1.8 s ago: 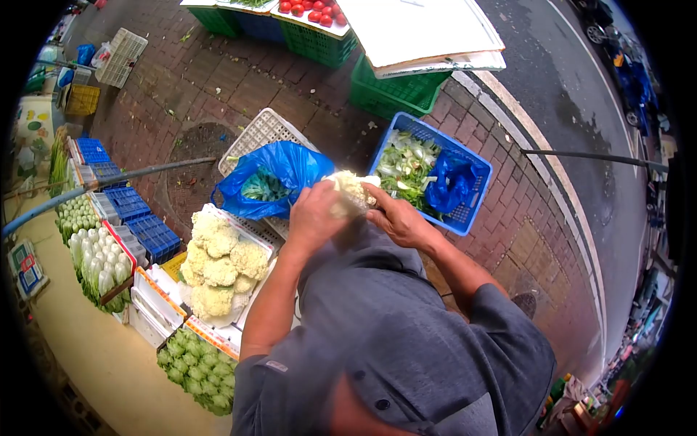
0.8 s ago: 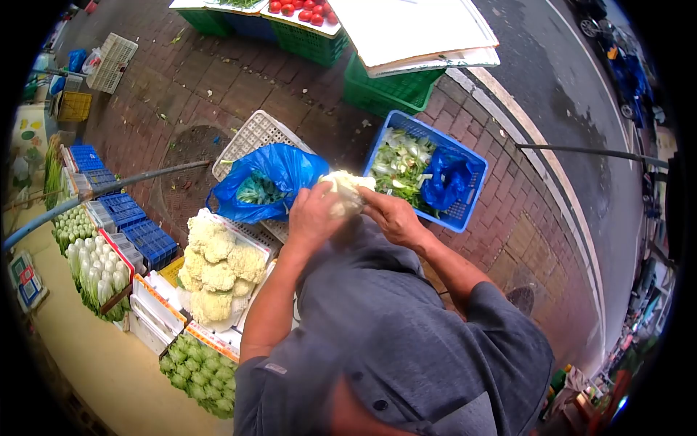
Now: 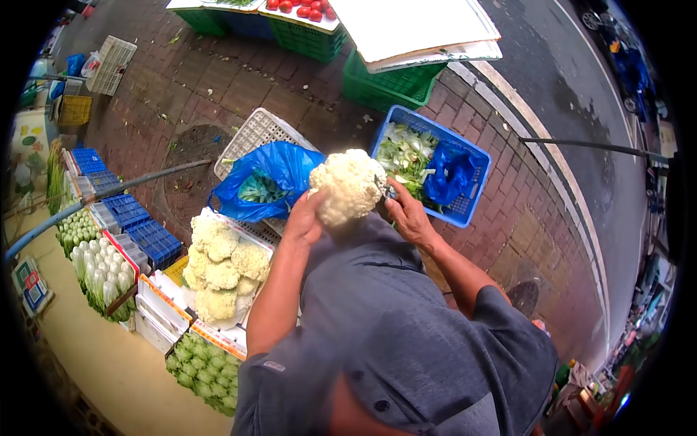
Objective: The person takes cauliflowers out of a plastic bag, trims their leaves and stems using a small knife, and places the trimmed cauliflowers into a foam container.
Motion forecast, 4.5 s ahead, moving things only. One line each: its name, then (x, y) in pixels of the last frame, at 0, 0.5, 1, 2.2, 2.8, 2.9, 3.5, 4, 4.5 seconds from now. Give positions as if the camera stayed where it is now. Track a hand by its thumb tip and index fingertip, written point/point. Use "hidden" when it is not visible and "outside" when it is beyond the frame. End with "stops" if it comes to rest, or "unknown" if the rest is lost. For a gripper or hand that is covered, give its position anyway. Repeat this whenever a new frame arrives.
small blue-handled knife: (387, 191) (367, 199) (372, 196) (382, 184) (378, 188) (375, 195) (378, 194) (375, 188) (373, 186)
left hand: (326, 190)/(333, 181) (323, 191)/(329, 181) (326, 188)/(331, 179) (334, 192)/(333, 182) (335, 195)/(335, 186) (336, 196)/(335, 186) (337, 202)/(332, 189) (333, 203)/(332, 189) (339, 207)/(334, 188)
right hand: (389, 203)/(390, 182) (372, 211)/(369, 185) (374, 205)/(377, 177) (378, 199)/(387, 173) (373, 201)/(380, 173) (372, 204)/(378, 175) (375, 204)/(385, 173) (376, 199)/(377, 171) (378, 198)/(378, 175)

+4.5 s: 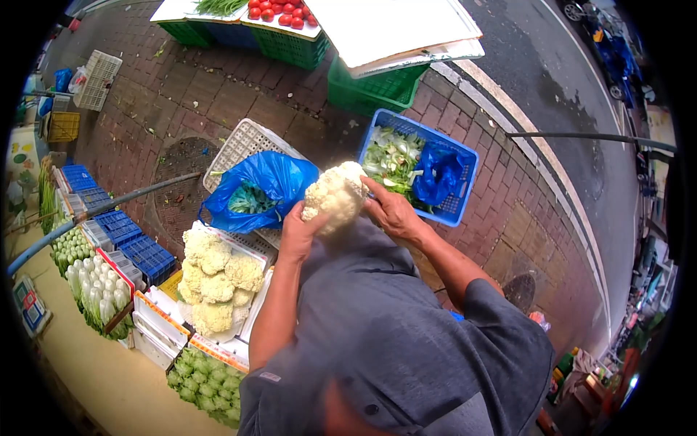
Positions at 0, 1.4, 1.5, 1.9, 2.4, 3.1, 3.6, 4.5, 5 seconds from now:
white cauliflower head: (334, 197) (331, 195) (331, 196) (326, 194) (326, 197) (322, 197) (316, 198) (306, 197) (307, 199)
small blue-handled knife: (360, 192) (386, 183) (382, 183) (344, 207) (355, 205) hidden hidden (346, 205) (346, 198)
left hand: (328, 214)/(322, 196) (322, 209)/(318, 195) (318, 207)/(315, 194) (314, 202)/(314, 192) (317, 205)/(316, 196) (315, 209)/(312, 199) (319, 214)/(310, 207) (284, 212)/(296, 195) (285, 218)/(291, 198)
right hand: (366, 203)/(365, 180) (385, 190)/(389, 170) (380, 191)/(383, 172) (348, 220)/(349, 187) (352, 215)/(353, 185) (348, 218)/(339, 194) (343, 221)/(337, 193) (351, 216)/(354, 187) (346, 213)/(347, 182)

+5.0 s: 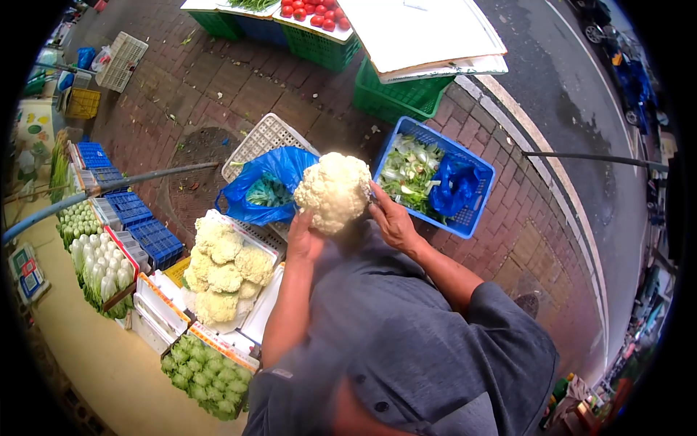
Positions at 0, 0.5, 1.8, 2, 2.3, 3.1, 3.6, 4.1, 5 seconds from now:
white cauliflower head: (333, 193) (333, 193) (322, 201) (321, 202) (321, 205) (207, 285) (182, 318) (193, 318) (193, 318)
small blue-handled knife: (371, 195) (383, 180) (361, 193) (361, 200) (356, 203) hidden hidden (307, 207) hidden
left hand: (310, 209)/(316, 190) (314, 213)/(312, 193) (288, 218)/(306, 196) (285, 219)/(303, 197) (284, 218)/(303, 198) (203, 307)/(202, 303) (177, 326)/(179, 325) (200, 330)/(205, 335) (198, 258)/(204, 247)
right hand: (370, 210)/(373, 180) (385, 198)/(389, 174) (368, 210)/(364, 178) (368, 212)/(362, 182) (364, 212)/(354, 189) (365, 204)/(370, 201) (337, 216)/(332, 207) (311, 218)/(317, 209) (386, 202)/(394, 204)

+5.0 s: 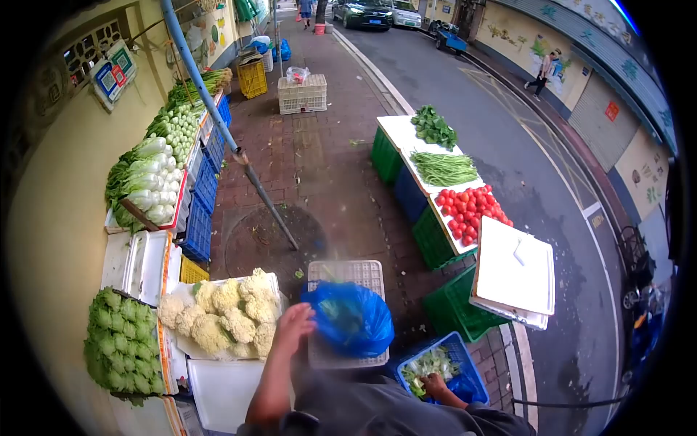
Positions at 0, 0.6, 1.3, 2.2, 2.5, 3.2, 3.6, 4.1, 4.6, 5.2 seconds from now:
small blue-handled knife: hidden hidden hidden (412, 393) (411, 396) (406, 403) (405, 412) (401, 407) (400, 407) (395, 404)
left hand: (306, 311)/(308, 307) outside (430, 380)/(441, 351) (348, 344)/(346, 345) (335, 306)/(329, 315) (330, 308)/(325, 316) (328, 308)/(323, 315) (332, 313)/(331, 301) (326, 305)/(329, 304) (322, 310)/(325, 309)
right hand: (420, 378)/(421, 383) (418, 368)/(422, 367) (419, 372)/(423, 372) (402, 384)/(404, 386) (403, 385)/(406, 388) (399, 391)/(402, 394) (399, 393)/(402, 395) (395, 390)/(398, 393) (394, 396)/(396, 399) (388, 394)/(390, 397)

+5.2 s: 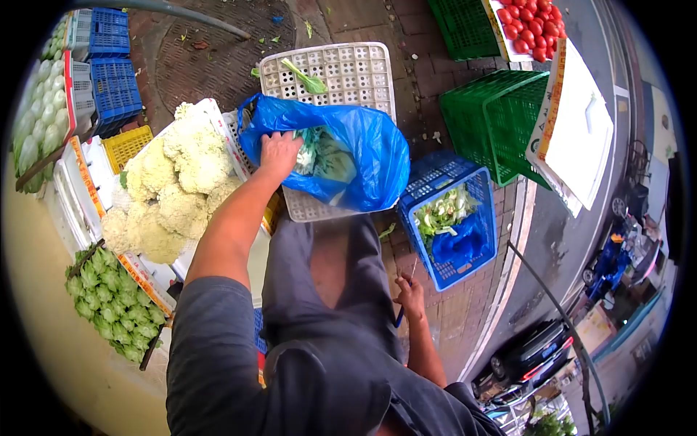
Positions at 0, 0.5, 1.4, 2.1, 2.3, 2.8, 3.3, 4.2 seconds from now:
cauliflower with green leaves: (304, 150) (321, 165) (436, 268) (468, 291) (470, 294) (464, 295) (445, 290) (124, 209)
small blue-handled knife: (407, 293) (409, 286) (457, 301) (484, 303) (481, 299) (477, 300) (474, 300) (424, 279)
left hand: (291, 151)/(296, 146) (306, 185)/(307, 165) (437, 267)/(448, 249) (466, 301)/(469, 282) (470, 304)/(472, 286) (462, 305)/(466, 283) (440, 301)/(441, 277) (112, 211)/(121, 213)
right hand: (400, 279)/(401, 276) (400, 274)/(402, 269) (472, 282)/(458, 275) (484, 313)/(492, 290) (480, 314)/(487, 290) (474, 308)/(474, 287) (478, 292)/(477, 282) (421, 261)/(420, 272)

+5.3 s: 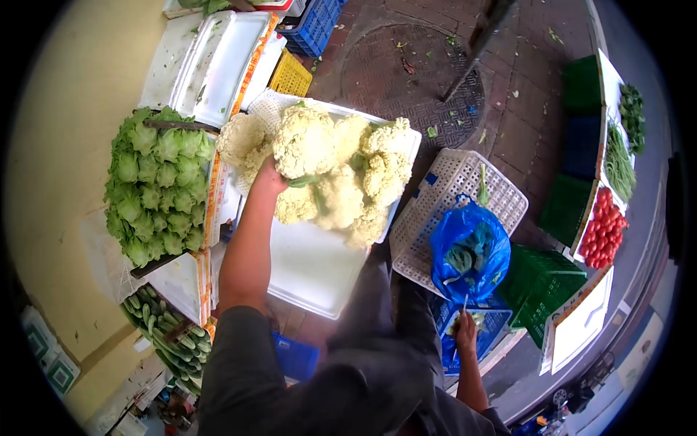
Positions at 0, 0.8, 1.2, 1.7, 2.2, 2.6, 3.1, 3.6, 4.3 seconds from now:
cauliflower with green leaves: (304, 143) (513, 336) (508, 350) (508, 369) (504, 371) (501, 370) (502, 369) (501, 362) (501, 360)
small blue-handled knife: (462, 322) (505, 356) (504, 393) (503, 391) (515, 388) (515, 391) (509, 388) (503, 380) (492, 394)
left hand: (284, 144)/(299, 142) (510, 332)/(520, 331) (511, 344)/(513, 341) (516, 362)/(515, 359) (515, 361)/(513, 363) (512, 360)/(508, 362) (508, 365)/(508, 360) (505, 359)/(504, 354) (505, 357)/(504, 352)
right hand: (462, 314)/(457, 315) (497, 365)/(518, 351) (507, 388)/(522, 380) (506, 389)/(518, 381) (511, 397)/(518, 382) (509, 396)/(519, 387) (504, 390)/(517, 382) (495, 388)/(510, 377) (503, 390)/(509, 383)

